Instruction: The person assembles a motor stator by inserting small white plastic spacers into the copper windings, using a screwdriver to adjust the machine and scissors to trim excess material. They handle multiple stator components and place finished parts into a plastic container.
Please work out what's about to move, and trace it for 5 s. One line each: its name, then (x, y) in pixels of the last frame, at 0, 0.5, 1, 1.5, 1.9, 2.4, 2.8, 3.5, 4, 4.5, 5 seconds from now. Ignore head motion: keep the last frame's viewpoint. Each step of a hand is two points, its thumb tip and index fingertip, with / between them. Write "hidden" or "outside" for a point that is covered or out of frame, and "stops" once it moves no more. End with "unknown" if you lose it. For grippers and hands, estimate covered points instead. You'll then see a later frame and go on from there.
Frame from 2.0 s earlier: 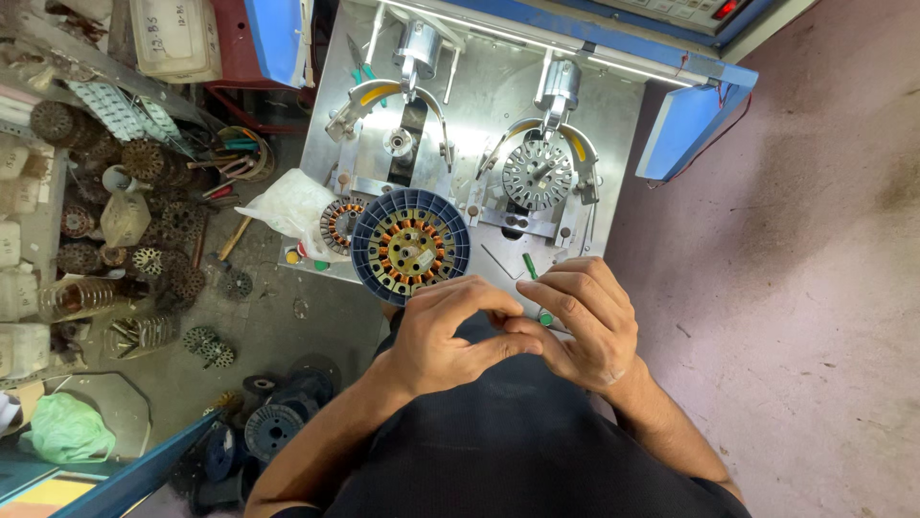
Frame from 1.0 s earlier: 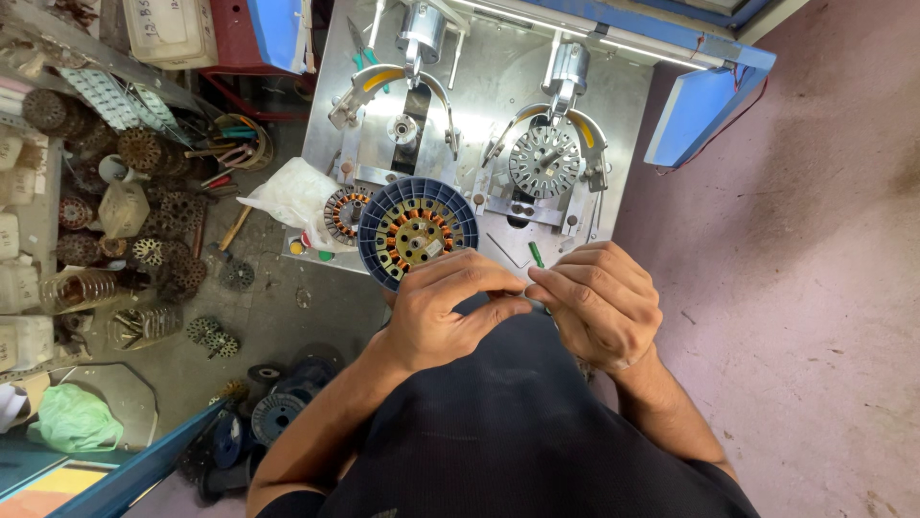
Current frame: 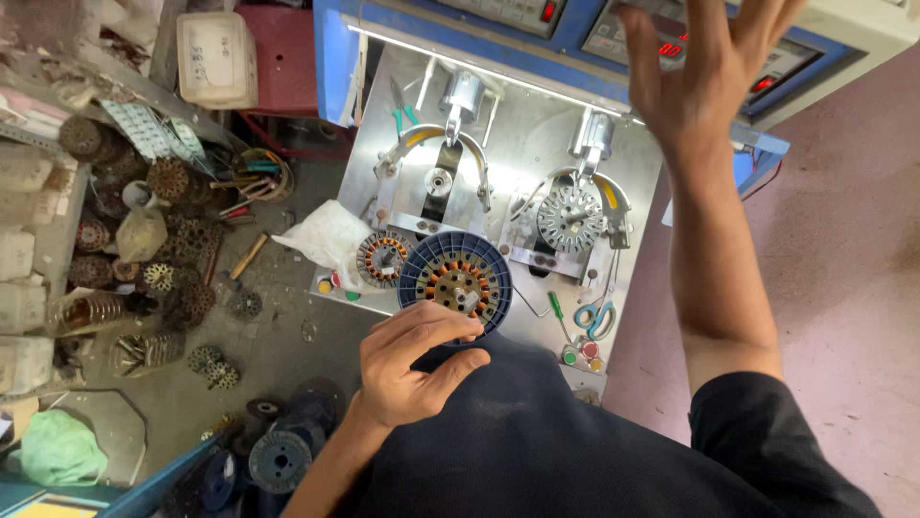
metal hex key: (526, 302) (526, 302) (526, 302) (543, 304) (553, 304) (563, 305) (566, 303) (570, 300) (582, 272) (593, 261) (590, 262)
bare silver stator core: (571, 219) (571, 219) (571, 219) (571, 219) (598, 213) stops
left hand: (490, 355)/(477, 323) (446, 339)/(433, 313) (533, 345)/(531, 318) (625, 327)/(623, 273) (602, 258)/(585, 209) (603, 248)/(583, 204) (601, 245)/(577, 199) (579, 259)/(562, 228) (566, 251)/(569, 247) (563, 245)/(564, 237) (563, 251)/(560, 240)

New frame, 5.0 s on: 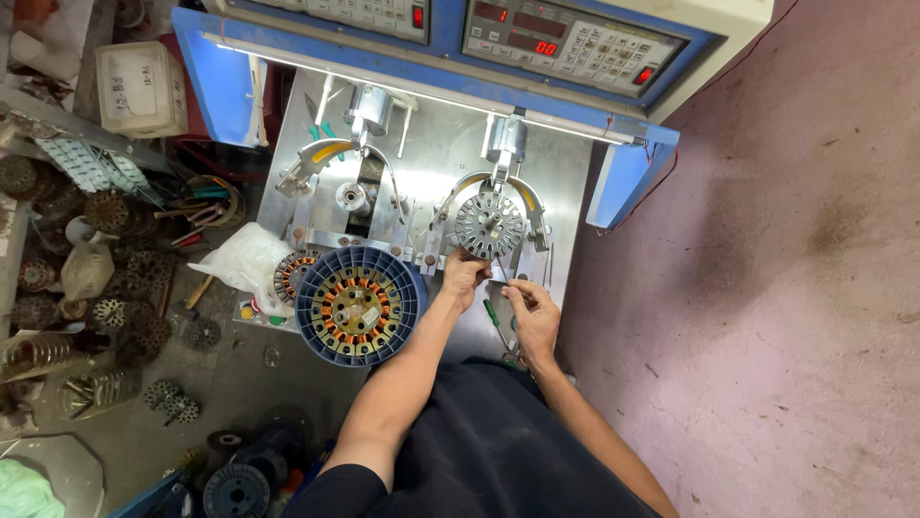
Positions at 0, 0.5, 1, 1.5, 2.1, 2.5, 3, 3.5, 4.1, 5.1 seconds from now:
metal hex key: (502, 270) (503, 266) (499, 269) (495, 270) hidden hidden hidden hidden hidden (474, 332)
left hand: (490, 259)/(486, 249) (492, 255)/(488, 247) (486, 248)/(487, 247) (483, 244)/(485, 249) (496, 261)/(462, 225) (516, 249)/(474, 201) stops
right hand: (510, 288)/(510, 280) (508, 285)/(510, 278) (505, 277)/(508, 272) (497, 283)/(499, 277) (481, 325)/(481, 314) (485, 291)/(489, 274) (506, 230)/(487, 215) (502, 226)/(487, 209) (494, 231)/(486, 213) (482, 245)/(490, 222)

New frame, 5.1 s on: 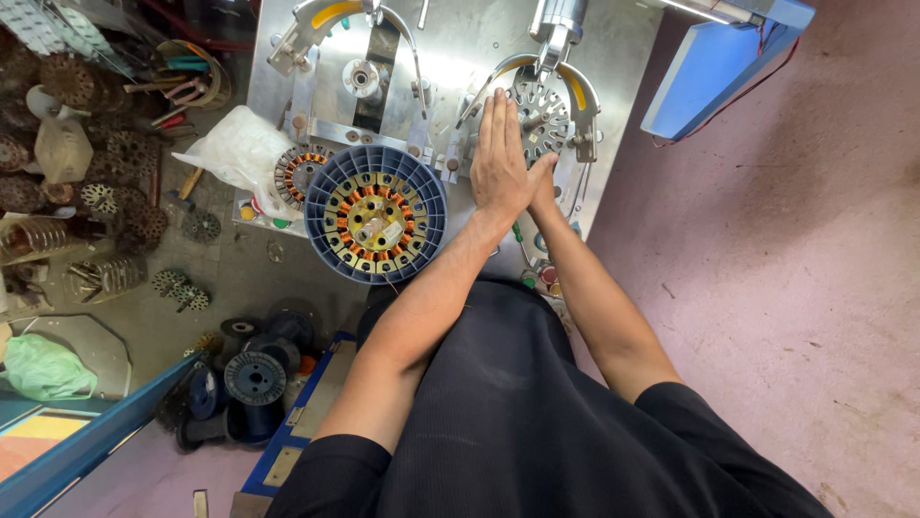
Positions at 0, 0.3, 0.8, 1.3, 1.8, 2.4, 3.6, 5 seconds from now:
bare silver stator core: (532, 119) (530, 122) (531, 121) (534, 112) (535, 107) (532, 104) (540, 113) (552, 103)
left hand: (556, 159)/(508, 97) (555, 159)/(510, 98) (557, 158)/(516, 102) (557, 155)/(517, 100) (558, 146)/(517, 95) (560, 143)/(517, 91) (564, 148)/(525, 95) (555, 132)/(539, 94)
right hand: (508, 154)/(518, 127) (513, 246)/(520, 222) (531, 280)/(552, 262) (535, 273)/(551, 263) (539, 273)/(548, 272) (536, 128)/(532, 122) (513, 129)/(516, 102) (533, 219)/(544, 191)

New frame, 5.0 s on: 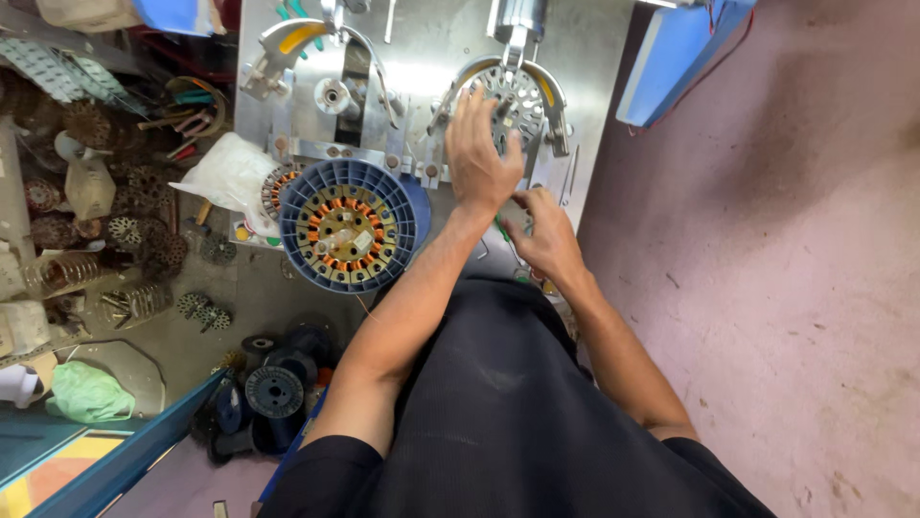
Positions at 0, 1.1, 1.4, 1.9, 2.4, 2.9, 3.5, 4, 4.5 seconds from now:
left hand: (514, 135)/(492, 100) (471, 199)/(485, 195) (472, 199)/(489, 200) (470, 219)/(487, 225) (474, 212)/(490, 222) (488, 257)/(500, 268) (483, 258)/(487, 260) (476, 245)/(480, 245) (473, 276)/(486, 283)
right hand: (502, 223)/(512, 194) (526, 285)/(529, 262) (529, 281)/(530, 268) (517, 279)/(537, 265) (515, 279)/(532, 258) (533, 270)/(540, 266) (529, 262)/(535, 258) (498, 109)/(497, 106) (505, 87)/(506, 87)

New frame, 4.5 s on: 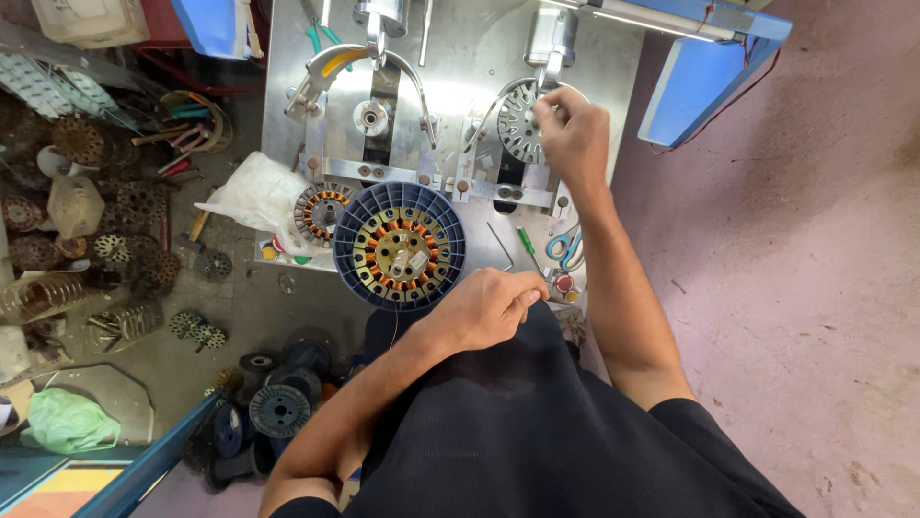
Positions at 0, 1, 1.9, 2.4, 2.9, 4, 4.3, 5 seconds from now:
metal hex key: (500, 245) (500, 245) (500, 245) (500, 245) (494, 229) (541, 185) stops
left hand: (533, 289)/(543, 295) (520, 293)/(526, 294) (523, 306)/(527, 299) (539, 314)/(542, 307) (532, 302)/(531, 297) (517, 154)/(517, 152) (512, 153)/(514, 152) (509, 151)/(507, 152)
right hand: (543, 108)/(543, 108) (522, 106)/(526, 106) (540, 96)/(541, 106) (542, 99)/(542, 101) (500, 238)/(514, 231) (548, 188)/(547, 185) (539, 192)/(541, 185) (543, 186)/(537, 192)

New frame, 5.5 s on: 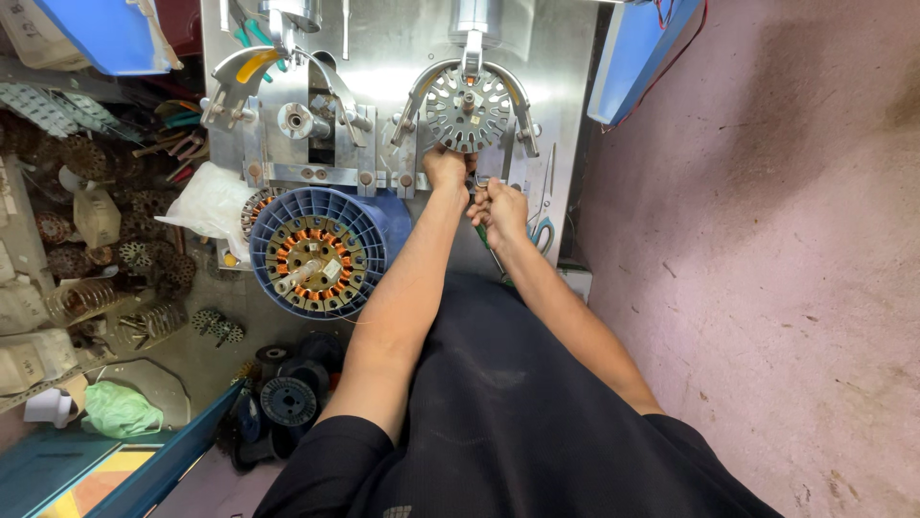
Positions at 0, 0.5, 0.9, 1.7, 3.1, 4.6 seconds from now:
metal hex key: (479, 181) (469, 185) (467, 188) (468, 187) (450, 200) (428, 191)
right hand: (493, 173)/(477, 186) (478, 194)/(478, 193) (475, 187)/(478, 189) (480, 176)/(469, 183) (470, 185)/(475, 191) (474, 173)/(478, 178)

